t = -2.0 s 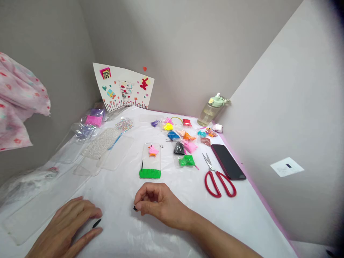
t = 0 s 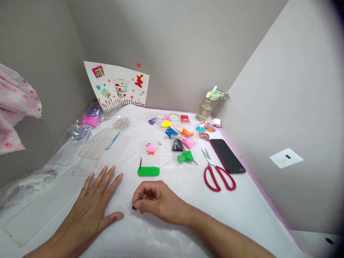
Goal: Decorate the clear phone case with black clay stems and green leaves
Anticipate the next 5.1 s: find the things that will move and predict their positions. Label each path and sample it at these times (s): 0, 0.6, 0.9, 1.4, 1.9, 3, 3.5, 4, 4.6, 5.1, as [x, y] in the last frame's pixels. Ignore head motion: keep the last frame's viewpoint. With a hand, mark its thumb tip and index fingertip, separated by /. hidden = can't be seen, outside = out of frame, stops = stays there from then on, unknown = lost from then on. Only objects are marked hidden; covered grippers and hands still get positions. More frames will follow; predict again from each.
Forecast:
black clay lump: [134, 207] [134, 207] [134, 206] [143, 193] [153, 179] [155, 175] stops
thin black clay stem: [111, 199] [110, 193] [111, 202] [108, 208] [118, 194] [149, 160] [147, 164] stops
left hand: [123, 212]/[123, 176] [120, 157]/[124, 143] [121, 178]/[129, 163] [110, 208]/[114, 203] [118, 197]/[120, 196] [148, 162]/[150, 154] [148, 160]/[151, 158] [147, 158]/[150, 158] [146, 157]/[149, 158] [139, 160]/[151, 161]
right hand: [127, 209]/[135, 207] [129, 209]/[136, 206] [129, 205]/[135, 205] [140, 191]/[144, 191] [152, 177]/[154, 177] [155, 174]/[156, 174] stops

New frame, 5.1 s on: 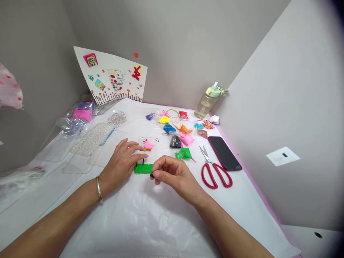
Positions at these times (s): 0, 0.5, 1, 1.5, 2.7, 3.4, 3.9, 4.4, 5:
left hand: [135, 158]/[148, 158] [136, 155]/[146, 154] [142, 152]/[146, 157] [141, 153]/[144, 157] [140, 156]/[143, 158] [140, 156]/[143, 159] [142, 152]/[142, 154] [144, 148]/[146, 150] [142, 154]/[146, 151]
right hand: [151, 173]/[153, 174] [151, 172]/[153, 173] [151, 172]/[153, 171] [156, 164]/[146, 162] [153, 164]/[146, 162] [153, 164]/[146, 162] stops

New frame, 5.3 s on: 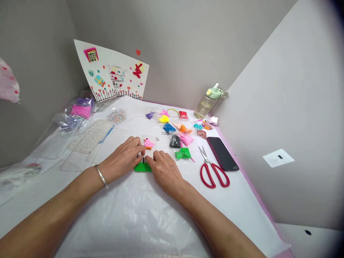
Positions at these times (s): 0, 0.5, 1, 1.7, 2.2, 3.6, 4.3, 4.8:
black clay lump: hidden hidden hidden hidden [143, 171] [134, 185] [134, 189] [131, 196]
left hand: [142, 155]/[145, 158] [143, 155]/[144, 159] [128, 132]/[131, 136] [130, 139]/[135, 140] [127, 157]/[132, 155] [118, 177]/[122, 181] [131, 189]/[130, 191] [106, 187]/[103, 185]
right hand: [153, 162]/[148, 161] [153, 163]/[146, 160] [151, 162]/[147, 162] [154, 162]/[144, 162] [139, 173]/[136, 172] [128, 191]/[131, 184] [130, 197]/[130, 191] [129, 203]/[132, 193]

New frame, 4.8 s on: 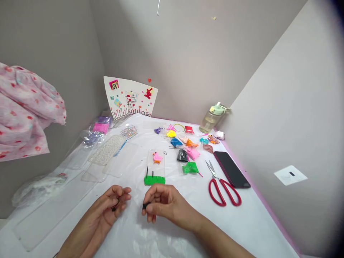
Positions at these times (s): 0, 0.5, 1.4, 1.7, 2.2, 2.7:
thin black clay stem: [114, 207] [108, 199] [101, 208] [102, 216] [118, 190] hidden
left hand: [122, 198]/[119, 196] [107, 196]/[107, 186] [104, 209]/[103, 197] [107, 206]/[105, 203] [120, 193]/[126, 186] [121, 229]/[125, 197]
right hand: [144, 211]/[145, 205] [144, 204]/[147, 201] stops

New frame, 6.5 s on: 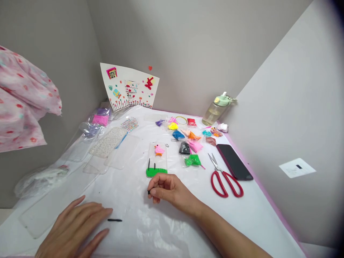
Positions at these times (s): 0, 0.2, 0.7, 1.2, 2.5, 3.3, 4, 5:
black clay lump: [149, 192] [158, 181] [173, 164] [175, 163] [174, 165] [166, 170] [154, 200] [152, 195]
thin black clay stem: [114, 220] [115, 221] [140, 192] [164, 165] stops
right hand: [149, 192]/[150, 191] [159, 177]/[158, 179] [175, 159]/[171, 162] [177, 158]/[173, 160] [176, 159]/[172, 163] [169, 168]/[167, 168] [154, 204]/[158, 200] [151, 197]/[150, 196]

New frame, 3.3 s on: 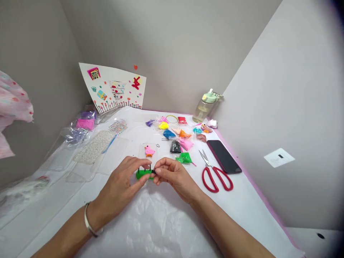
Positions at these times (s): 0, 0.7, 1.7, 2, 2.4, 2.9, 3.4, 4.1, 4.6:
black clay lump: [153, 171] [139, 205] [139, 199] [139, 198] [139, 199] [139, 198] [140, 197] stops
thin black clay stem: hidden [129, 185] hidden hidden hidden [107, 208] [108, 206] [109, 203] [109, 203]
left hand: [148, 173]/[152, 165] [130, 186]/[130, 188] outside/[115, 208] outside/[117, 216] outside/[113, 215] [100, 223]/[102, 188] [124, 177]/[130, 160] [124, 180]/[130, 162] [131, 187]/[129, 160]
right hand: [155, 169]/[155, 169] [138, 209]/[145, 204] [137, 202]/[138, 200] [137, 200]/[139, 200] [136, 200]/[138, 200] [137, 200]/[138, 199] [138, 198]/[139, 198] stops

